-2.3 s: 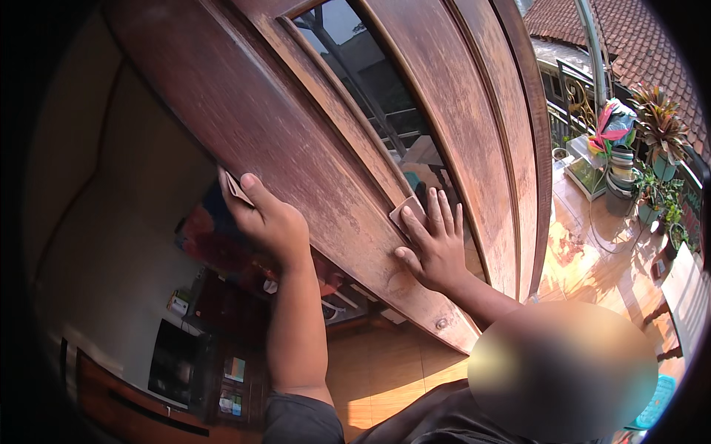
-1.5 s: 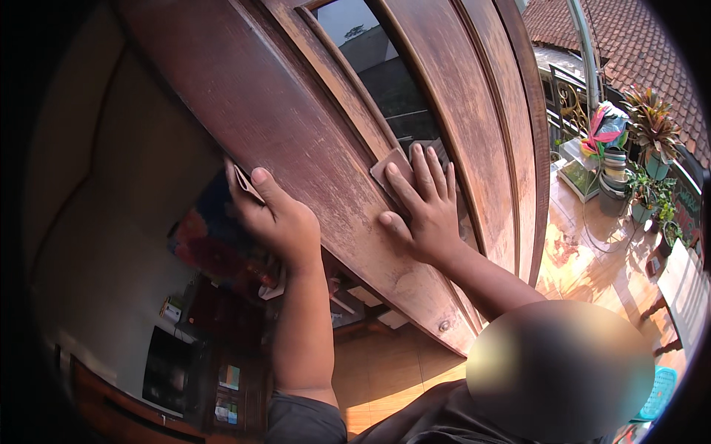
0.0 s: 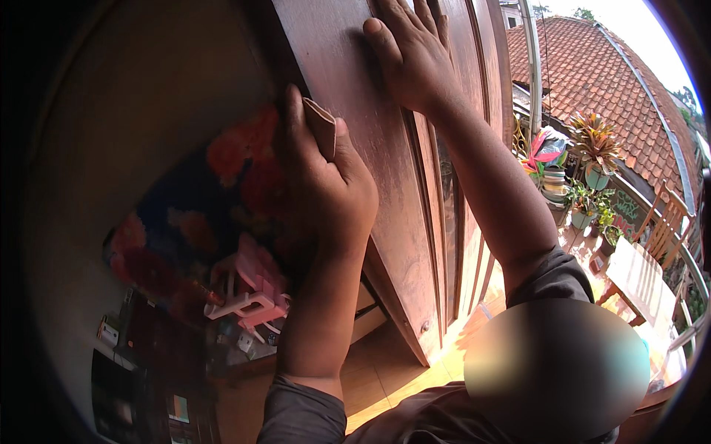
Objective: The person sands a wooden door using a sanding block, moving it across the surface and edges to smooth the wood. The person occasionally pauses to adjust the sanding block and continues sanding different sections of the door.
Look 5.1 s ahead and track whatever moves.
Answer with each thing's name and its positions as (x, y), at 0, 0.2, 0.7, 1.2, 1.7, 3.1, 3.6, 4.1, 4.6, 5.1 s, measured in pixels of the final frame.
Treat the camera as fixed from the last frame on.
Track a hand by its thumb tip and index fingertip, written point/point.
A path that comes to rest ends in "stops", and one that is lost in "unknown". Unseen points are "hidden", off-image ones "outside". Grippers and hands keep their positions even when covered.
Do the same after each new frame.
folded brown sandpaper: (321, 128) (324, 126) (310, 132) (282, 144) (290, 184) (406, 153) (398, 60) (394, 86) (405, 103) (393, 105)
folded brown sandpaper: hidden (418, 130) (378, 19) (415, 236) (418, 242) (465, 270) (472, 267) (465, 269) (456, 277) (476, 202)
left hand: (336, 123)/(294, 93) (336, 125)/(295, 90) (323, 124)/(286, 97) (306, 132)/(265, 109) (310, 168)/(268, 148) (391, 164)/(394, 115) (408, 50)/(371, 7) (398, 105)/(400, 75) (398, 119)/(405, 77) (388, 123)/(392, 74)
right hand: (377, 38)/outside (406, 176)/(421, 127) (368, 55)/(381, 7) (420, 257)/(417, 235) (424, 253)/(424, 239) (476, 274)/(470, 265) (484, 270)/(477, 260) (478, 272)/(471, 262) (470, 281)/(464, 270) (492, 207)/(494, 192)

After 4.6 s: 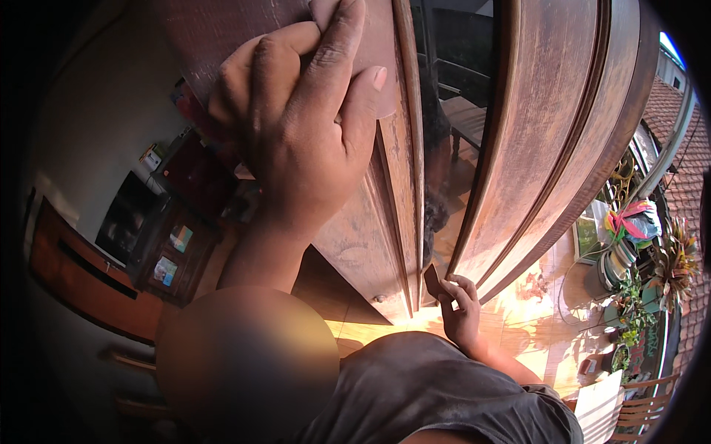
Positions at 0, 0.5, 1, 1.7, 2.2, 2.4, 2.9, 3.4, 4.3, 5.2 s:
folded brown sandpaper: (372, 50) (354, 50) (351, 51) (344, 54) (339, 57) (338, 58) (334, 58) (341, 60) (290, 72) (354, 45)
folded brown sandpaper: (432, 281) (496, 230) (491, 221) (487, 226) (483, 227) (484, 226) (484, 227) (483, 231) stops
left hand: (366, 73)/(371, 8) (361, 73)/(338, 1) (344, 79)/(339, 35) (345, 83)/(338, 51) (344, 84)/(334, 81) (348, 84)/(335, 79) (345, 84)/(335, 80) (376, 106)/(334, 44) (238, 139)/(259, 86) (395, 92)/(368, 26)
right hand: (443, 295)/(443, 282) (513, 249)/(519, 237) (510, 236)/(514, 224) (500, 245)/(507, 234) (493, 246)/(501, 233) (493, 244)/(501, 232) (497, 243)/(499, 232) (494, 247)/(502, 234) stops

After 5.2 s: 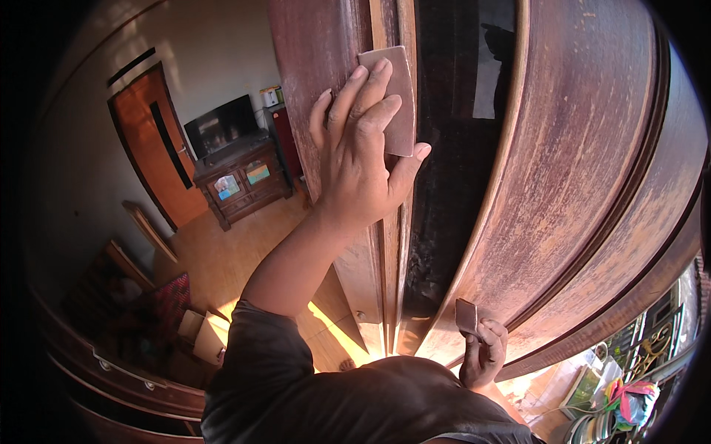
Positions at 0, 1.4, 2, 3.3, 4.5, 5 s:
folded brown sandpaper: (393, 100) (382, 204) (381, 211) (385, 230) (411, 154) (414, 180)
folded brown sandpaper: (467, 316) (504, 300) (502, 272) (466, 247) (463, 252) (470, 259)
left hand: (419, 147)/(403, 89) (416, 202)/(419, 147) (410, 237)/(407, 194) (411, 244)/(409, 204) (404, 234)/(409, 199) (413, 252)/(411, 216)
right hand: (468, 336)/(478, 328) (503, 318)/(519, 308) (504, 297)/(498, 291) (431, 295)/(475, 256) (430, 305)/(476, 261) (437, 307)/(486, 266)

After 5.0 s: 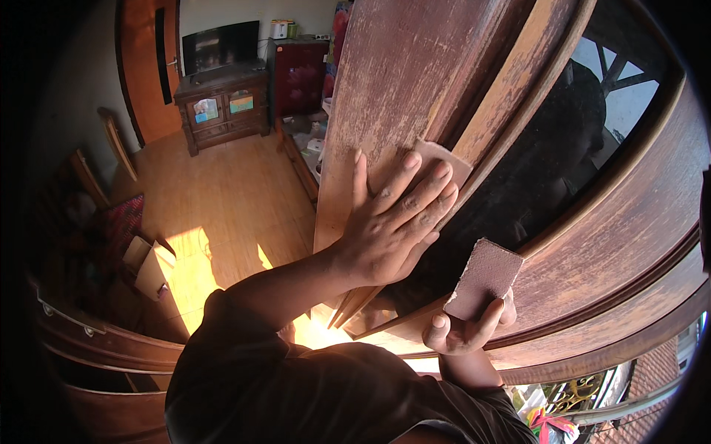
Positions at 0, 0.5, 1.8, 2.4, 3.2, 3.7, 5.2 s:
folded brown sandpaper: (439, 170) (431, 164) (486, 34) (443, 135) (479, 35) (476, 51) outside
folded brown sandpaper: (483, 280) (474, 280) (464, 282) (464, 275) (455, 278) (452, 283) (498, 265)
left hand: (410, 246)/(425, 209) (413, 231)/(433, 188) (453, 150)/(480, 90) (453, 179)/(488, 121) (466, 137)/(481, 64) (510, 183)/(522, 42) (570, 111)/outside
right hand: (431, 318)/(502, 295) (423, 318)/(487, 293) (416, 319)/(474, 295) (419, 304)/(477, 284) (414, 311)/(472, 288) (413, 319)/(471, 295) (449, 298)/(522, 274)

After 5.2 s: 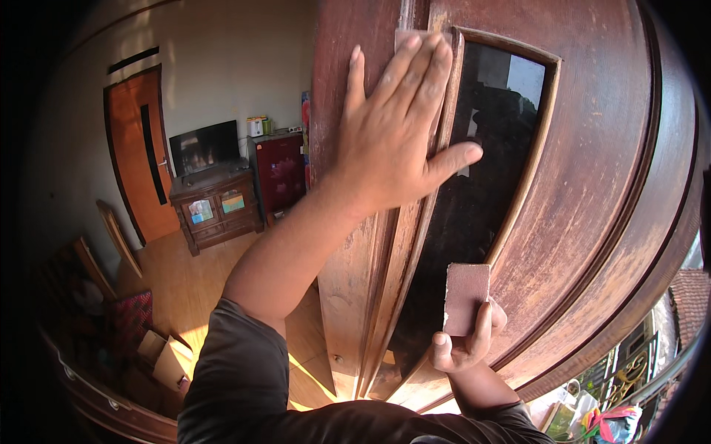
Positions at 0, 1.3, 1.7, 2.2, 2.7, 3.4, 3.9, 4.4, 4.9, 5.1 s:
folded brown sandpaper: (421, 50) (420, 19) (420, 21) (424, 14) (427, 30) (426, 17) (423, 24) (418, 42) (411, 78) (414, 67)
folded brown sandpaper: (467, 299) (459, 303) (457, 306) (455, 308) (457, 310) (452, 312) (454, 312) (452, 311) stops
left hand: (476, 165)/(441, 59) (469, 142)/(432, 33) (467, 145)/(432, 39) (479, 147)/(435, 32) (487, 154)/(445, 40) (480, 148)/(440, 33) (474, 163)/(436, 42) (478, 182)/(434, 57) (472, 209)/(430, 78) (474, 206)/(430, 81)
right hand: (435, 336)/(488, 298) (430, 339)/(476, 305) (430, 341)/(474, 309) (430, 341)/(474, 309) (431, 343)/(477, 313) (430, 341)/(475, 313) (428, 344)/(475, 314) (427, 341)/(473, 311) stops

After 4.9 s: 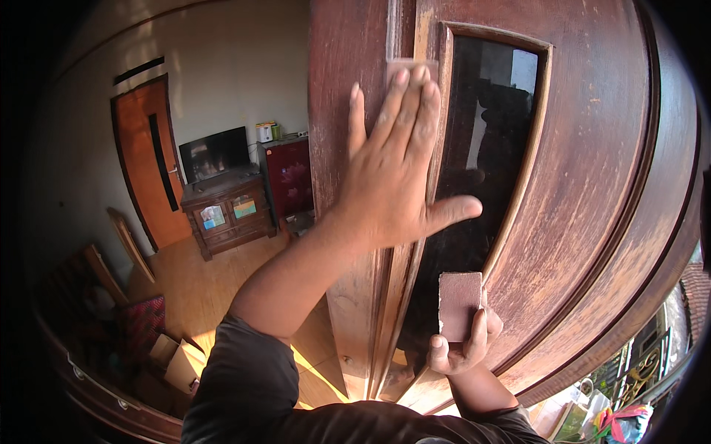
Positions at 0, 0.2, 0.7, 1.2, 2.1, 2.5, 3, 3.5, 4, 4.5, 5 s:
folded brown sandpaper: (411, 75) (413, 64) (414, 42) (416, 38) (418, 32) (418, 29) (414, 0) (408, 216) (403, 229) (412, 228) (454, 150)
left hand: (478, 201)/(430, 74) (480, 199)/(430, 77) (470, 187)/(425, 74) (477, 174)/(434, 66) (482, 168)/(436, 52) (486, 160)/(439, 50) (484, 115)/(431, 25) (432, 287)/(415, 222) (411, 253)/(412, 223) (411, 212)/(408, 195) (448, 104)/(430, 102)

